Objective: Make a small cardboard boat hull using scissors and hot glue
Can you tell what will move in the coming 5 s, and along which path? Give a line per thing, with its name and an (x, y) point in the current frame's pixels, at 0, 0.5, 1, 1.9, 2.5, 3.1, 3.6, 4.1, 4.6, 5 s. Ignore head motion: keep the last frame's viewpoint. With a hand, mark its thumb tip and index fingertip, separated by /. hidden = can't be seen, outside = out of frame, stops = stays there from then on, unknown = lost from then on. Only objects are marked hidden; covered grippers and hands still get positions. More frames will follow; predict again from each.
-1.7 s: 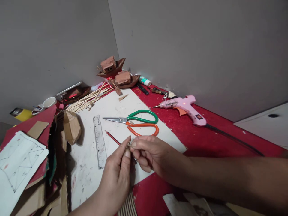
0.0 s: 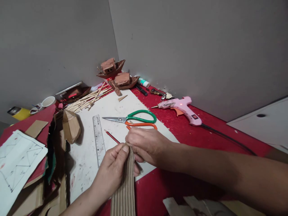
pointed corrugated cardboard piece: (125, 192) (123, 192) (123, 193) (124, 197) (119, 201) (124, 196) (125, 197) (125, 197) (119, 199) (117, 200)
left hand: (130, 144)/(139, 160) (128, 143)/(138, 160) (130, 145)/(139, 161) (131, 145)/(145, 170) (123, 145)/(139, 168) (132, 154)/(143, 161) (131, 152)/(143, 170) (130, 154)/(141, 169) (128, 152)/(136, 166) (123, 149)/(125, 161)
right hand: (134, 146)/(135, 153) (130, 149)/(136, 156) (130, 143)/(131, 146) (136, 151)/(135, 158) (136, 155)/(137, 164) (134, 147)/(135, 153) (137, 157)/(140, 167) (135, 153)/(135, 159) (135, 159)/(135, 164) (134, 178)/(140, 184)

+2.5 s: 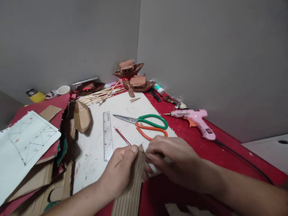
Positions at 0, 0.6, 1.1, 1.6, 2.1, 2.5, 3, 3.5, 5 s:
pointed corrugated cardboard piece: (130, 192) (136, 188) (136, 190) (137, 190) (133, 190) (129, 191) (124, 178) (125, 181) (137, 175)
left hand: (140, 142)/(152, 166) (148, 152)/(156, 161) (146, 150)/(155, 169) (145, 152)/(153, 168) (145, 149)/(150, 163) (138, 145)/(138, 157) (132, 138)/(131, 150) (134, 137)/(137, 154) (145, 152)/(142, 151)
right hand: (150, 154)/(151, 162) (150, 146)/(148, 151) (151, 156)/(152, 166) (151, 151)/(148, 157) (151, 157)/(148, 161) (149, 174)/(151, 182) (156, 173)/(161, 180) (160, 170)/(151, 151) (140, 148)/(144, 151)

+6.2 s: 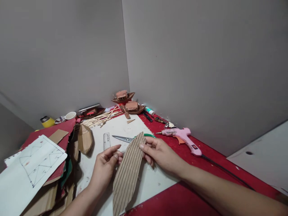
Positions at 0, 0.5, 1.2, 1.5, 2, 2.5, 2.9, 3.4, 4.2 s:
pointed corrugated cardboard piece: (128, 173) (133, 185) (116, 181) (111, 185) (113, 187) (111, 187) (112, 191) (113, 194) (115, 196)
green and orange scissors: (129, 140) (129, 140) (136, 145) (136, 145) (136, 159) (135, 164) (136, 167) (138, 168) (142, 169)
left hand: (122, 152)/(121, 146) (127, 154)/(128, 151) (118, 157)/(117, 149) (114, 154)/(110, 154) (106, 151)/(106, 148) (105, 151)/(105, 149) (106, 151)/(109, 148) (109, 152)/(111, 149) (110, 152)/(112, 151)
right hand: (137, 145)/(141, 150) (133, 155)/(137, 157) (151, 151)/(144, 147) (144, 152)/(146, 150) (140, 174)/(138, 167) (145, 186)/(145, 177) (146, 190)/(144, 182) (149, 188)/(144, 182) (141, 179)/(149, 186)

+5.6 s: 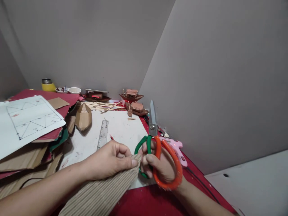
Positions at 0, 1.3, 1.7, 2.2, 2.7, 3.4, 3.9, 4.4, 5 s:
pointed corrugated cardboard piece: (103, 192) (89, 102) (92, 102) (93, 104) (93, 103) (97, 108) (102, 112) (99, 115) (104, 121)
green and orange scissors: (154, 142) (144, 152) (141, 157) (143, 160) (142, 160) (142, 159) (142, 159) (142, 161) (142, 163)
left hand: (144, 162)/(130, 170) (117, 118)/(113, 125) (118, 119)/(112, 130) (117, 122)/(114, 131) (119, 121)/(114, 129) (122, 126)/(117, 136) (126, 129)/(120, 140) (118, 121)/(120, 125) (121, 124)/(123, 119)
right hand: (144, 154)/(142, 156) (150, 169)/(139, 166) (145, 173)/(138, 172) (145, 174)/(141, 177) (140, 170)/(145, 176) (139, 168)/(142, 175) (141, 171)/(141, 174) unknown

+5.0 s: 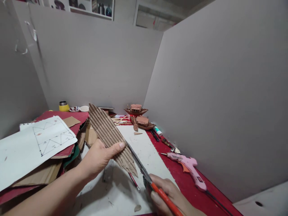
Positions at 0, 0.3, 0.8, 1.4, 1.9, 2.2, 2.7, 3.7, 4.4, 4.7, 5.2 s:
pointed corrugated cardboard piece: (111, 139) (111, 138) (118, 146) (123, 154) (129, 162) (128, 165) (131, 170) (134, 181) (129, 182) (124, 184) (128, 187)
left hand: (125, 142)/(128, 136) (125, 142)/(128, 138) (130, 151)/(132, 143) (126, 143)/(128, 146) (132, 151)/(132, 155) (125, 140)/(125, 142) (129, 147)/(128, 151) (136, 159)/(140, 163) (133, 154)/(137, 157) (125, 140)/(131, 145) (129, 146)/(136, 150)
right hand: (148, 193)/(151, 199) (147, 191)/(154, 199) (147, 195)/(151, 201) (146, 192)/(148, 200) (147, 193)/(147, 199) (146, 195)/(146, 199) (143, 193)/(146, 198) (146, 187)/(152, 193) (147, 190)/(158, 196) (146, 192)/(156, 199) (144, 191)/(154, 199)

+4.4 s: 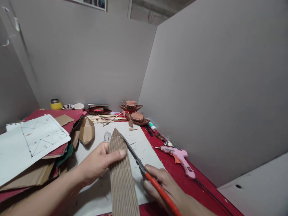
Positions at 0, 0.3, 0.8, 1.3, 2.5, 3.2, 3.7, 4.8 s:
pointed corrugated cardboard piece: (122, 178) (117, 180) (121, 182) (115, 189) (95, 127) (91, 124) (92, 125) (97, 130)
green and orange scissors: (145, 173) (143, 176) (142, 177) (152, 157) (150, 157) (142, 170) (142, 171) (143, 173)
left hand: (127, 150)/(131, 152) (118, 137)/(125, 141) (122, 142)/(129, 146) (131, 150)/(125, 161) (119, 138)/(113, 151) (115, 134)/(107, 151) (118, 136)/(110, 153) (120, 140)/(114, 156)
right hand: (141, 183)/(151, 188) (140, 185)/(149, 191) (138, 184)/(147, 191) (149, 162)/(145, 172) (150, 168)/(144, 172) (148, 191)/(139, 184) (140, 181)/(144, 186) (139, 185)/(145, 187)

